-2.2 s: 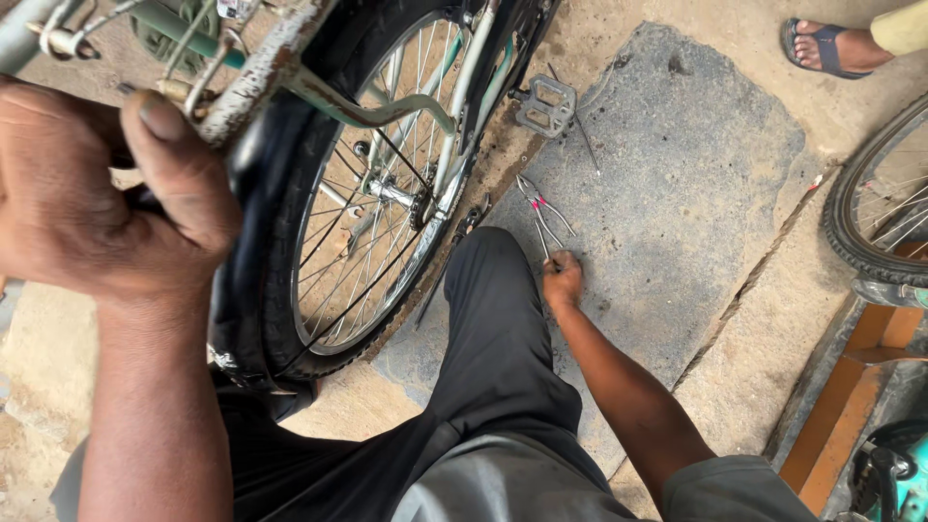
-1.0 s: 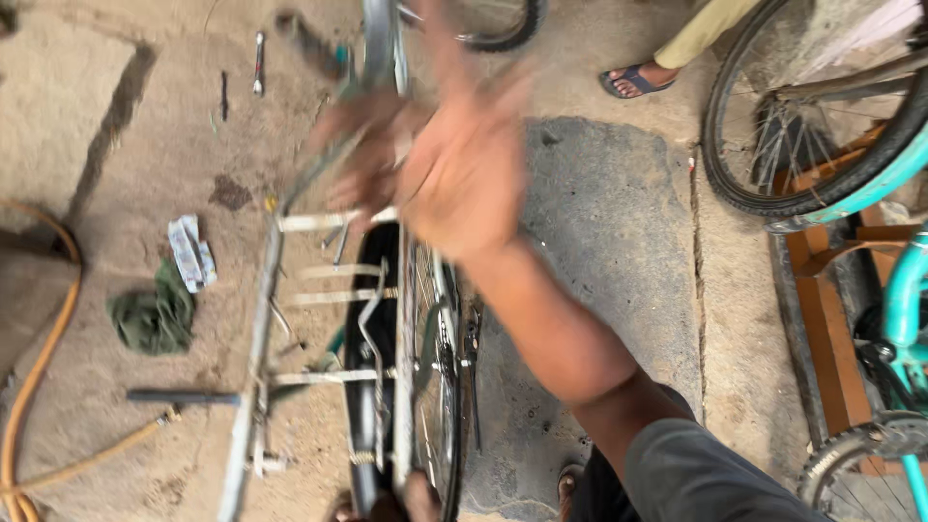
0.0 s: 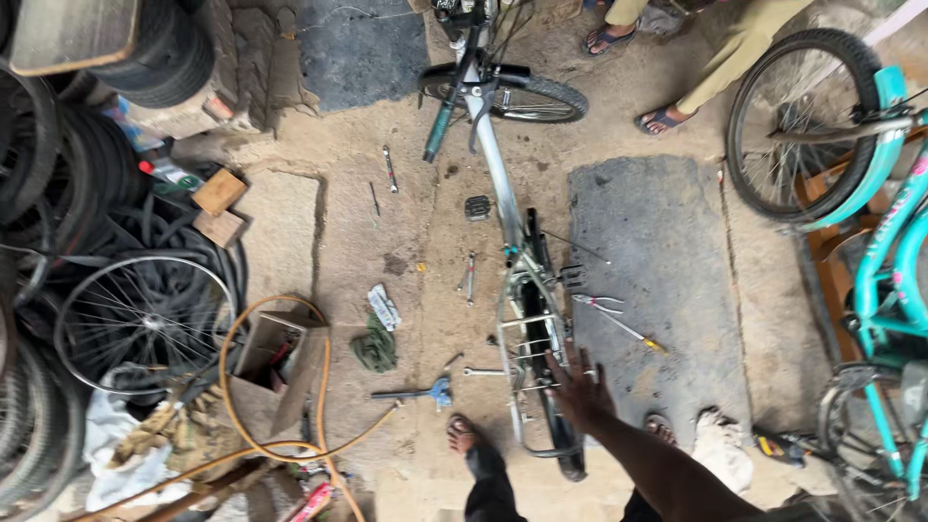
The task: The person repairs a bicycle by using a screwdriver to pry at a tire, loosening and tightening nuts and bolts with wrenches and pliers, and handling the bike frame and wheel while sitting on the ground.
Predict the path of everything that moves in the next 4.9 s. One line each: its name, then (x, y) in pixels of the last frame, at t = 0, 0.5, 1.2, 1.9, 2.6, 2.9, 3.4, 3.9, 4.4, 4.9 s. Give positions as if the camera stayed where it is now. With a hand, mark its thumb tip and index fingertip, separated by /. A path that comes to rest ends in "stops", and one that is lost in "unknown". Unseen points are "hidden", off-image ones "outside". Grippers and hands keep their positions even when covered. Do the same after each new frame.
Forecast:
silver-green bicycle with rear rack: (519, 261) (519, 261) (512, 238) (505, 187) (470, 89) (463, 76) (502, 86) (538, 134) (539, 167) (518, 169)
left hand: (463, 510)/(450, 509) (286, 489)/(276, 481) (357, 194)/(356, 178) outside (348, 43)/(322, 53) (353, 13)/(332, 27) outside outside (463, 2)/outside (415, 22)/(399, 17)
right hand: (549, 394)/(552, 352) (541, 390)/(546, 349) (525, 352)/(546, 334) (425, 142)/(462, 144) outside outside (466, 96)/(502, 82) (413, 302)/(422, 320) (435, 327)/(443, 340) (401, 326)/(407, 338)

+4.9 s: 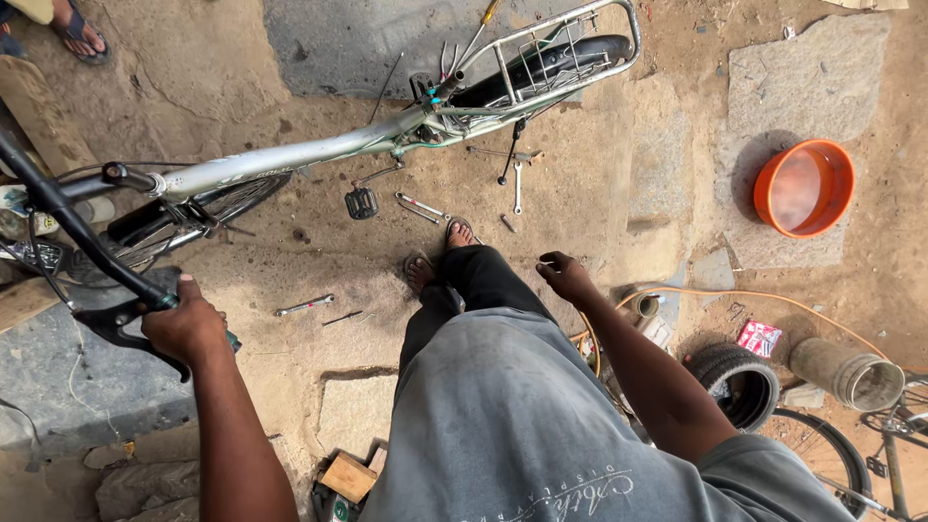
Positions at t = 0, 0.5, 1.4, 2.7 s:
silver-green bicycle with rear rack: (355, 142) (394, 165) (425, 168) (479, 142)
left hand: (185, 275)/(174, 299) (245, 360)/(239, 379) (282, 369)/(283, 379) (521, 184)/(499, 165)
right hand: (537, 266)/(543, 260) (585, 291)/(589, 279) (704, 237)/(707, 238) (538, 264)/(531, 249)

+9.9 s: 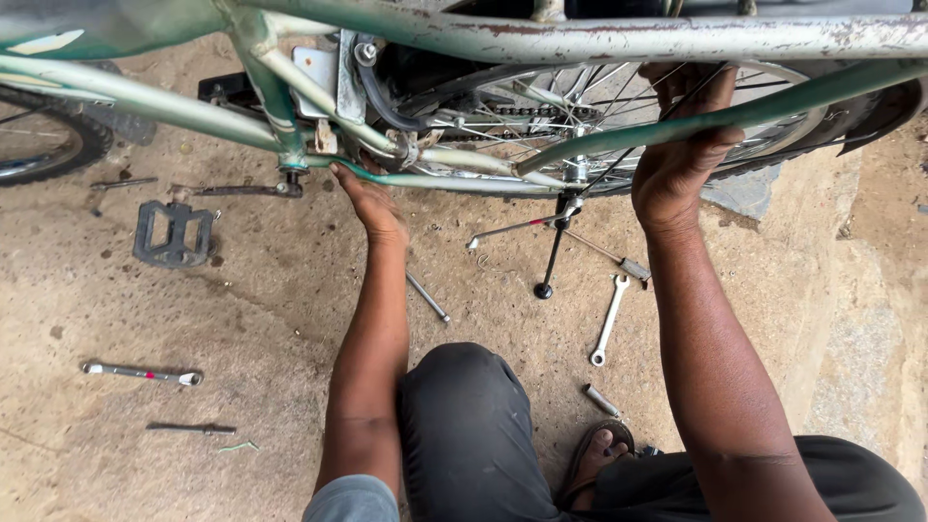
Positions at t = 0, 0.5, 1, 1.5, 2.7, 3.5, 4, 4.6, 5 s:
offset ring wrench with red band: (519, 226) (519, 226) (519, 226) (509, 222) (570, 240) (522, 234) (516, 242) (504, 224) (509, 251)
left hand: (337, 171)/(343, 157) (330, 158)/(343, 134) (335, 157)/(348, 138) (331, 159)/(344, 138) (332, 161)/(339, 141) (333, 163)/(339, 142) (326, 166)/(334, 146) (324, 161)/(335, 138) (321, 158)/(344, 133)
right hand: (734, 146)/(729, 52) (734, 154)/(679, 67) (709, 159)/(705, 90) (485, 214)/(464, 222) (572, 251)/(566, 259) (576, 210)/(548, 219) (577, 212)/(547, 226) (581, 202)/(546, 212) (568, 235)/(541, 241)

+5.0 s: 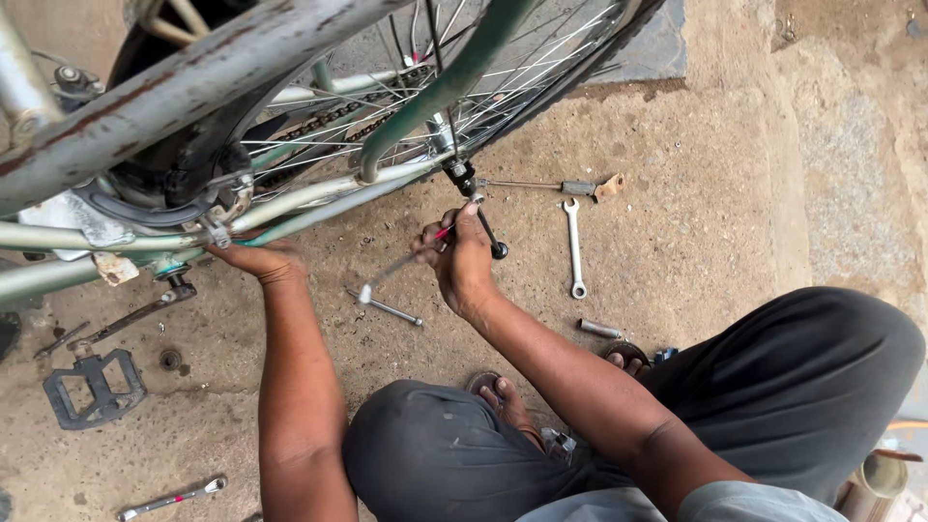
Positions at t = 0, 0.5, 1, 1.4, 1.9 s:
silver-green bicycle with rear rack: (188, 196) (192, 201) (252, 170) (269, 179) (265, 180)
offset ring wrench with red band: (420, 249) (523, 181) (512, 184) (525, 169) (418, 215)
left hand: (198, 242)/(215, 201) (294, 262)/(305, 257) (46, 113)/(95, 109) (49, 100)/(91, 61) (96, 82)/(129, 78)
right hand: (469, 207)/(444, 226) (466, 196)/(483, 185) (487, 186)/(498, 194) (529, 169)/(560, 181) (375, 277)/(374, 252)

